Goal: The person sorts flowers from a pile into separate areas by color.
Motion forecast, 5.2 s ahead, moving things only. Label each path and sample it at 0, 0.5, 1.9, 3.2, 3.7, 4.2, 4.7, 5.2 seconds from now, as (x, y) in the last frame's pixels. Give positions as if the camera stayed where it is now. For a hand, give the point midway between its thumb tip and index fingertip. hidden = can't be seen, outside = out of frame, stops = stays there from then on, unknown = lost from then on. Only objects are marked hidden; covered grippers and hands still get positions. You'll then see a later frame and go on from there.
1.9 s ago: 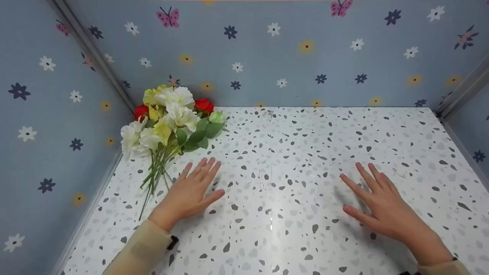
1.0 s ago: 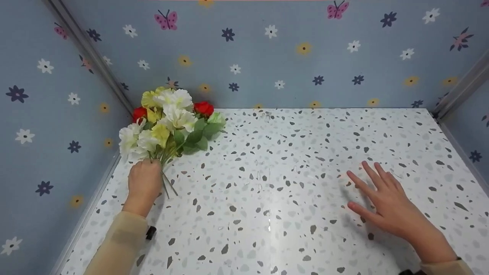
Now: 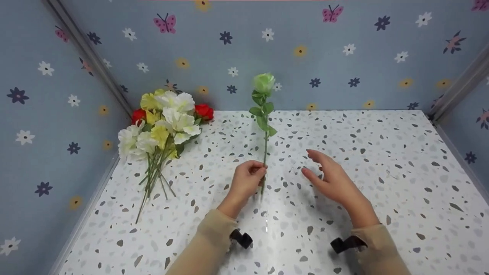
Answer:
pale green rose: (265, 121) (288, 130) (350, 113) (424, 144) (429, 145) (430, 145) stops
red rose: (192, 128) (192, 128) (192, 128) (192, 128) (191, 129) (195, 116) (218, 100) (265, 117)
left hand: (260, 165) (280, 172) (230, 152) (148, 166) (147, 167) (165, 157) (218, 153) (269, 176)
right hand: (299, 157) (281, 159) (346, 148) (435, 177) (438, 179) (442, 177) (374, 143) (296, 166)

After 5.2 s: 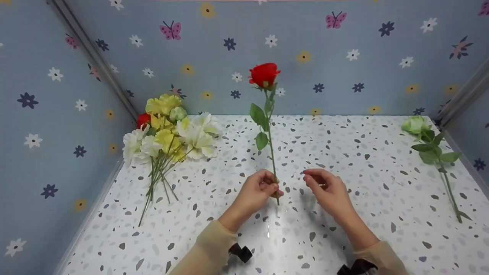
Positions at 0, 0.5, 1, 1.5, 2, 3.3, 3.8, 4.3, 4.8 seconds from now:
red rose: (268, 122) (300, 138) (303, 135) (305, 137) (350, 128) (373, 148) stops
left hand: (272, 181) (292, 200) (298, 203) (299, 202) (244, 166) (164, 162) (155, 163) (158, 166) (159, 168)
right hand: (299, 171) (292, 175) (295, 174) (296, 174) (349, 159) (376, 173) stops

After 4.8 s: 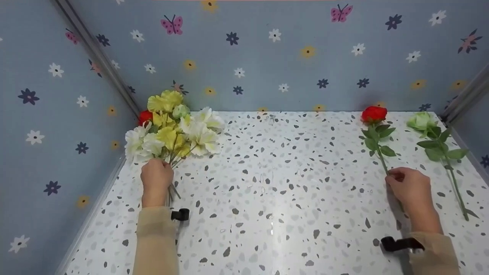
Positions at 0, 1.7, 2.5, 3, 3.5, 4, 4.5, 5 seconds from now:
yellow flower: (168, 140) (307, 133) (311, 133) (326, 126) (318, 135) (318, 135) stops
left hand: (162, 165) (290, 189) (292, 192) (207, 155) (166, 161) (168, 167) stops
right hand: (381, 171) (300, 169) (301, 169) (319, 155) (313, 155) (315, 154) (317, 155) (320, 155)

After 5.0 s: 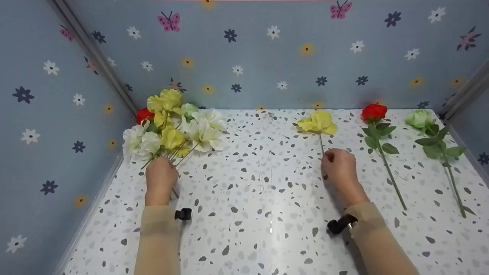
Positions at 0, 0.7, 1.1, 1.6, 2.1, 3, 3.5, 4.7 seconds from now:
white flower: (201, 139) (236, 106) (297, 132) (302, 134) (320, 122) (282, 124) (259, 130) (259, 132)
left hand: (166, 168) (232, 150) (280, 175) (289, 185) (290, 188) (188, 146) (154, 158) (157, 162)
right hand: (319, 153) (309, 155) (288, 163) (291, 163) (300, 157) (275, 155) (254, 153) (253, 159)

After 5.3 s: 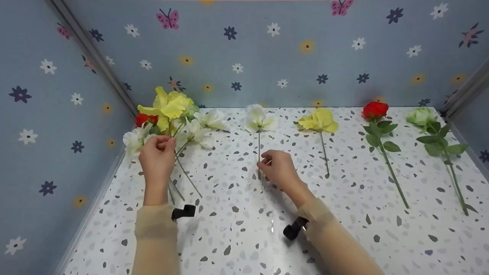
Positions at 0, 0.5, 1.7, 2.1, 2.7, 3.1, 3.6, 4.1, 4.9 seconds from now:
yellow flower with curved stem: (170, 120) (234, 116) (267, 124) (330, 107) (333, 118) (333, 118) (338, 120) stops
white flower: (209, 123) (209, 123) (209, 123) (209, 123) (209, 123) (209, 123) (209, 123) (208, 123) (196, 79)
left hand: (167, 135) (233, 137) (257, 151) (205, 140) (164, 147) (157, 161) (162, 160) (162, 163) (171, 139)
right hand: (254, 157) (258, 169) (280, 174) (322, 145) (327, 150) (327, 151) (324, 155) (326, 155) (328, 146)

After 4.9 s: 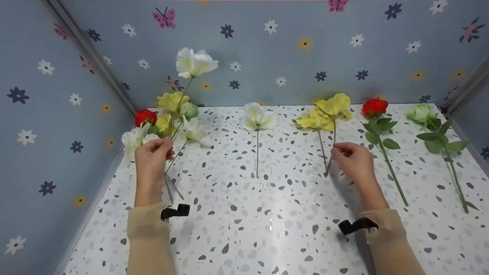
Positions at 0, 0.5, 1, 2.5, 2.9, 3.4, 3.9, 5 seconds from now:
white flower: (192, 78) (306, 106) (307, 112) (268, 101) (263, 116) stops
white flower: (190, 137) (190, 137) (190, 137) (190, 137) (190, 137) (184, 132) (220, 96) (298, 127)
left hand: (168, 138) (261, 161) (284, 177) (167, 165) (162, 164) (164, 164) (219, 138) (286, 176)
right hand: (327, 144) (290, 147) (282, 151) (262, 135) (257, 144) (263, 147) (290, 150) (288, 154)

